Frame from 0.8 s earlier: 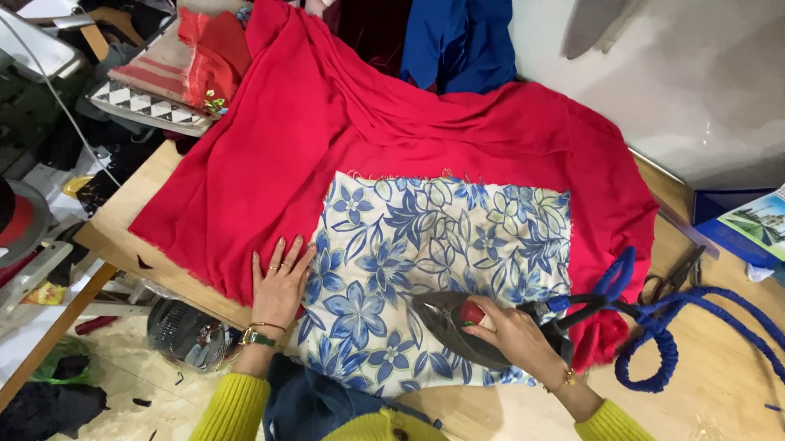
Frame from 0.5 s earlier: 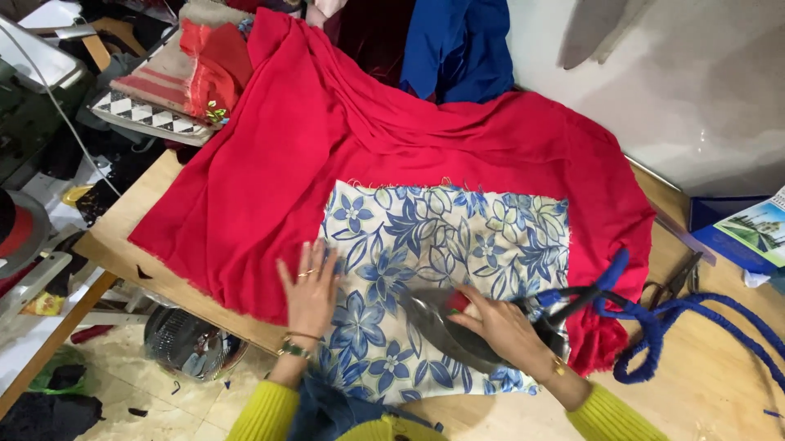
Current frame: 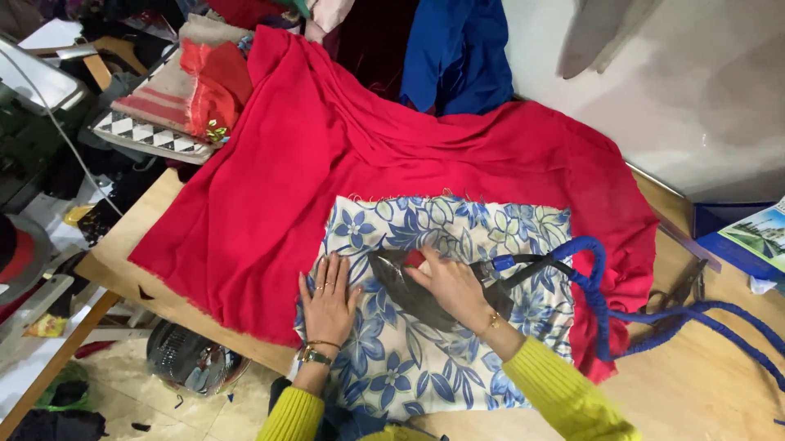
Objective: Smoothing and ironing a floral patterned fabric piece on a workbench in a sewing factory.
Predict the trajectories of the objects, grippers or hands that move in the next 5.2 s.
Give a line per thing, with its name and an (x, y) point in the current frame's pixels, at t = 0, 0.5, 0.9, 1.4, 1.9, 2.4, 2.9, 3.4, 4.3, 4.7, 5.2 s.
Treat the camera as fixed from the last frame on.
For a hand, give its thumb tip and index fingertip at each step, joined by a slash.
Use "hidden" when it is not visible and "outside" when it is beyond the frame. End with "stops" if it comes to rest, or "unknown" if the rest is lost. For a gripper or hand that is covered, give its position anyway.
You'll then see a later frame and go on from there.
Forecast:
dark steam iron with blue cord: (432, 289) (460, 265) (481, 255) (482, 253) (484, 249) (508, 245) (512, 243) (517, 242) (536, 246) (541, 250) (552, 271)
left hand: (360, 286)/(346, 258) (357, 286)/(345, 257) (355, 288)/(343, 259) (416, 261)/(398, 228) (403, 272)/(377, 217) (401, 274)/(377, 215) (390, 282)/(375, 219) (418, 259)/(407, 215) (409, 261)/(402, 210) (412, 262)/(402, 210) (417, 264)/(404, 211)
right hand: (409, 273)/(420, 253) (447, 241)/(464, 235) (474, 224)/(491, 222) (473, 226)/(488, 215) (478, 221)/(495, 218) (505, 214)/(524, 212) (508, 216)/(524, 209) (510, 214)/(528, 212) (536, 218)/(556, 218) (542, 224)/(560, 219) (538, 263)/(551, 243)

